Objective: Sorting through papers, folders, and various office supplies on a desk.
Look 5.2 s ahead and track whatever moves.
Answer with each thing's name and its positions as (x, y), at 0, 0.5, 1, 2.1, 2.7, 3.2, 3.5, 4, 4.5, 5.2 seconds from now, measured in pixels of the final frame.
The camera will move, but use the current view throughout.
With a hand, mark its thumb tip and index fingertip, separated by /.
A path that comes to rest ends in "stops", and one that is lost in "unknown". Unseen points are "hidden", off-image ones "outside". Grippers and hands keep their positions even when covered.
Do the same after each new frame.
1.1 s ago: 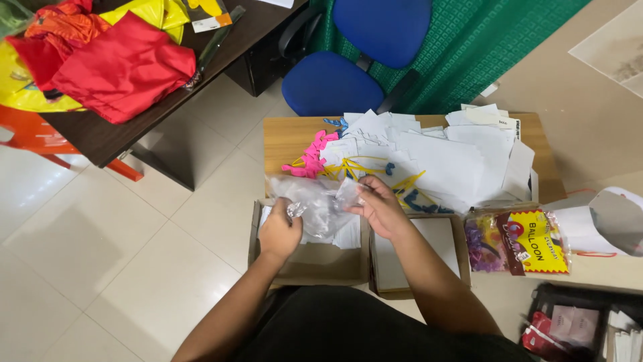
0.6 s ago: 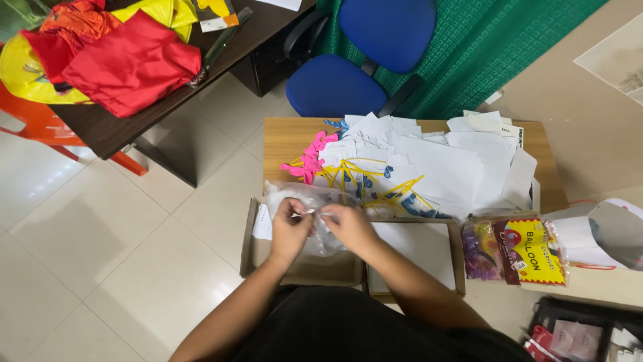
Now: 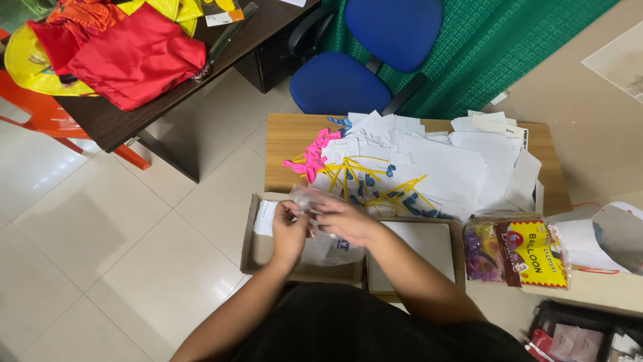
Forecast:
clear plastic paper-plate bag: (325, 233) (324, 220) (323, 201) stops
red satin garment: (137, 58) (137, 58) (137, 58) (137, 58) (137, 58) (137, 58) (137, 58) (137, 58) (137, 58) (156, 54)
left hand: (307, 213)/(299, 209) (297, 214)/(275, 184) (286, 180)/(283, 177) (302, 236)/(286, 211) (283, 228)/(277, 208) (236, 225)/(240, 209) (217, 214)/(222, 203) (144, 157)/(148, 154) (103, 121)/(106, 104) outside
right hand: (320, 219)/(310, 193) (355, 246)/(342, 245) (374, 220)/(364, 219) (359, 228)/(357, 225) (347, 220)/(344, 214) (340, 240)/(344, 231) (311, 234)/(312, 225) (229, 171)/(232, 165) (158, 126)/(163, 120) (90, 11)/outside

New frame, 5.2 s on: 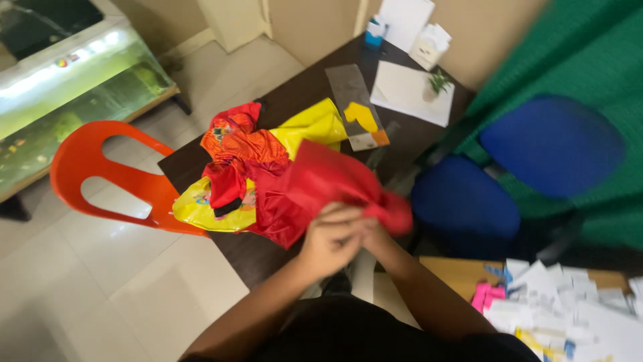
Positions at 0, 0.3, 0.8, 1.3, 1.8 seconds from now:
red satin garment: (330, 193) (335, 190) (408, 206) (444, 317) outside
left hand: (354, 231)/(363, 219) (343, 204)/(341, 179) (335, 225)/(342, 181) (372, 277)/(385, 266) (434, 341)/(450, 340)
right hand: (343, 216)/(358, 188) (365, 163)/(361, 152) (421, 147)/(406, 133) (535, 316)/(534, 293) outside

